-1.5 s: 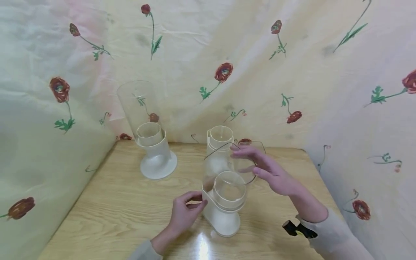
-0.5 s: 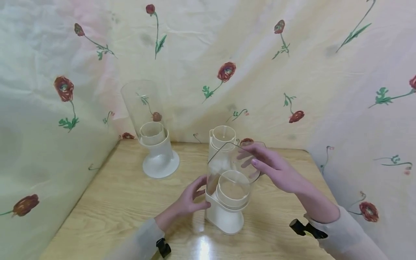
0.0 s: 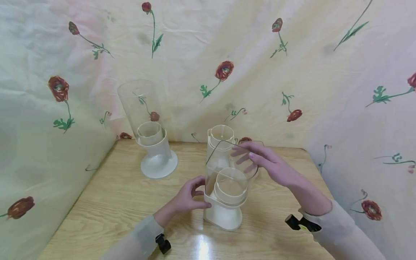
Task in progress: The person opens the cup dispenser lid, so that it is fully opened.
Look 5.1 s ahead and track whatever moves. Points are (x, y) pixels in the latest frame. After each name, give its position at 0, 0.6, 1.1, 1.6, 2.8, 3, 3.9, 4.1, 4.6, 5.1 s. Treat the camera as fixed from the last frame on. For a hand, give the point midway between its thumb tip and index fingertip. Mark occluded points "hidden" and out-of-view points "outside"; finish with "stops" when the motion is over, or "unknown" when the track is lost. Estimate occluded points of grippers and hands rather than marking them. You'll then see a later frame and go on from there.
right hand: (247, 151) (244, 152) (246, 150) (247, 166) (239, 178) (238, 177) (240, 178) (241, 173) (240, 167) (243, 164)

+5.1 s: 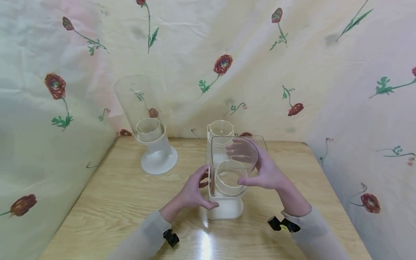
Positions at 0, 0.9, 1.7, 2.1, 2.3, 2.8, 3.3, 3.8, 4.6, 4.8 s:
clear D-shaped dispenser lid: (232, 165) (233, 165) (233, 167) (233, 167) (234, 167) (236, 165) (233, 165) (232, 163) (245, 152) (254, 151)
right hand: (242, 160) (242, 157) (239, 168) (240, 165) (242, 163) (243, 158) (247, 151) (229, 167) (250, 145) (258, 140)

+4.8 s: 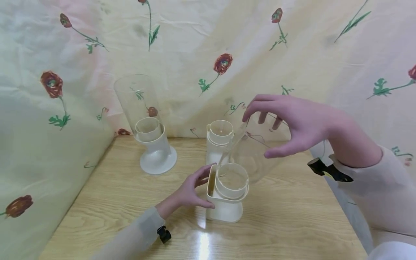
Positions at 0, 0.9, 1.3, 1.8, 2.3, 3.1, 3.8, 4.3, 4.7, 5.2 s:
white cup dispenser base with D-shaped collar: (228, 199) (222, 199) (221, 199) (217, 200) (211, 200) (201, 190) (189, 173) (187, 167) (187, 164) (187, 158)
clear D-shaped dispenser lid: (257, 149) (274, 148) (277, 150) (279, 151) (285, 152) (294, 154) (296, 157) (293, 159) (289, 161) (286, 162)
left hand: (222, 185) (217, 182) (216, 182) (211, 177) (209, 175) (202, 167) (191, 156) (189, 149) (189, 146) (188, 142)
right hand: (261, 139) (274, 138) (276, 139) (275, 140) (282, 135) (296, 132) (300, 139) (297, 142) (294, 143) (291, 145)

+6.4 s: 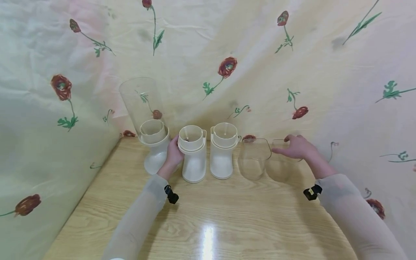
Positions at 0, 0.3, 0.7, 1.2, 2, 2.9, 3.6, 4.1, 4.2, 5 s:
clear D-shaped dispenser lid: (282, 160) (283, 159) (283, 158) (283, 157) (284, 158) (298, 157) stops
right hand: (287, 145) (285, 143) (285, 143) (284, 142) (284, 141) (276, 113) (216, 97) (187, 102) (179, 103) (161, 111)

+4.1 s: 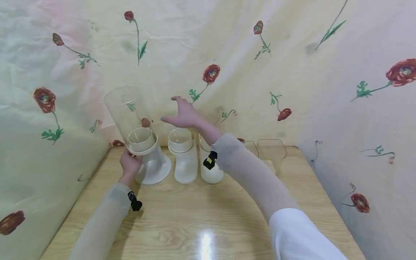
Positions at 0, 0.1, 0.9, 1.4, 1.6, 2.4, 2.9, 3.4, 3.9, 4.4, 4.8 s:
round white cup dispenser base: (148, 156) (148, 156) (147, 161) (149, 174) (155, 182) (201, 194) (217, 198) stops
clear cylindrical dispenser lid: (129, 119) (129, 119) (132, 120) (136, 125) (142, 130) (200, 144) (223, 150) (229, 153) (227, 157) stops
left hand: (145, 150) (145, 149) (141, 155) (142, 166) (148, 172) (195, 179) (214, 180) stops
right hand: (173, 108) (165, 110) (148, 118) (152, 125) (159, 130) (214, 147) (237, 153) (242, 158) (239, 162) (241, 161) (239, 168)

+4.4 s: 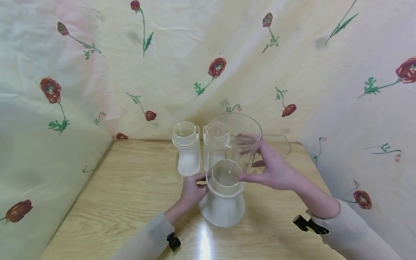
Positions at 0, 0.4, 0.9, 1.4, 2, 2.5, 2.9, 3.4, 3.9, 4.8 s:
left hand: (220, 178) (220, 177) (218, 177) (216, 175) (215, 176) (215, 180) (215, 181) (219, 183) (222, 185) (226, 189)
right hand: (246, 156) (244, 164) (246, 164) (249, 172) (248, 166) (247, 166) (251, 171) (245, 167) (247, 165) (233, 134)

